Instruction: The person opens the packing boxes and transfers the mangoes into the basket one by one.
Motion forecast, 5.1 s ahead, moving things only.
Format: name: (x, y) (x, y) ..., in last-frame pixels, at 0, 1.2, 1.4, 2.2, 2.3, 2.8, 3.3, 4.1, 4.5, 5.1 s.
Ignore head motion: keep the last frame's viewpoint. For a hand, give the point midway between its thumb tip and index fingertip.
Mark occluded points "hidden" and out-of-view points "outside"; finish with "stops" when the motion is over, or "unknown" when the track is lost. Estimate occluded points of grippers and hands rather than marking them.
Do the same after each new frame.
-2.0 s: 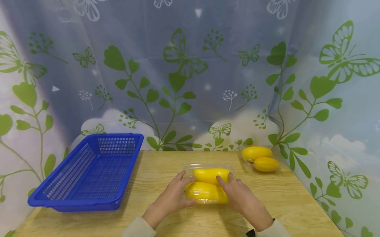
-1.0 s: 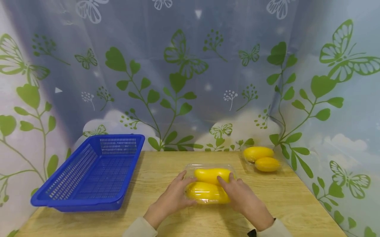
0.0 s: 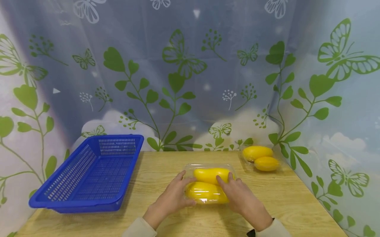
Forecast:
right hand: (223, 184) (223, 184) (223, 185) (223, 184) (223, 185) (223, 184) (225, 183) (236, 174) (234, 175) (231, 176)

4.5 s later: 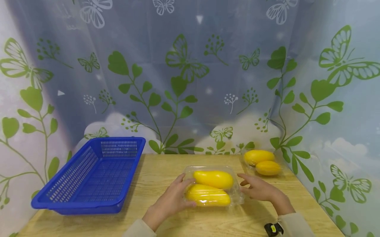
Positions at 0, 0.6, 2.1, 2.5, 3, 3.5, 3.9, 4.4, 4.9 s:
left hand: (196, 188) (196, 188) (195, 188) (195, 187) (193, 186) (191, 188) stops
right hand: (235, 179) (232, 179) (231, 179) (230, 180) (231, 180) (229, 181) stops

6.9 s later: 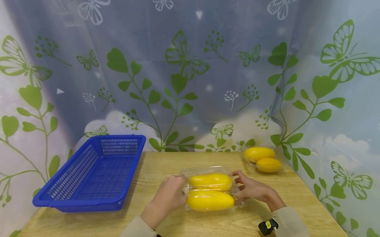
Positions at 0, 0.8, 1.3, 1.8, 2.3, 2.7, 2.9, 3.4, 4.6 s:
clear plastic clamshell box: (210, 189) (208, 188) (207, 188) (208, 187) (207, 184) (207, 182) (206, 181) (205, 180) (203, 181)
left hand: (185, 184) (192, 183) (185, 167) (180, 163) (179, 160) (179, 154) (179, 154) (178, 156) (177, 161)

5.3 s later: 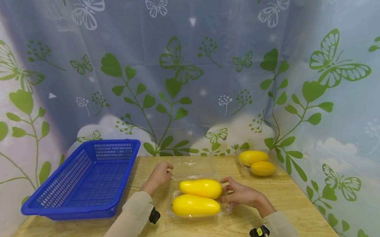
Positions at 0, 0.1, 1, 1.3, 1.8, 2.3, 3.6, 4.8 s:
yellow mango: (201, 188) (201, 188) (201, 188) (201, 188) (201, 188) (202, 188) (201, 187) (197, 181)
left hand: (173, 167) (173, 168) (187, 168) (193, 172) (197, 179) (201, 183) (205, 185) (201, 177)

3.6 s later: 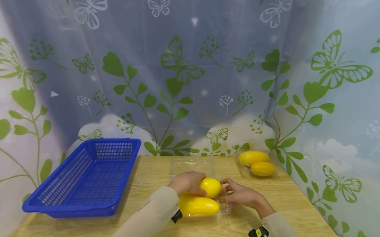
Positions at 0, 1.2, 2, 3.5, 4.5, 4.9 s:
yellow mango: (201, 187) (197, 181) (182, 174) (145, 158) (123, 149) (116, 147)
left hand: (205, 184) (201, 176) (187, 170) (152, 154) (131, 145) (124, 144)

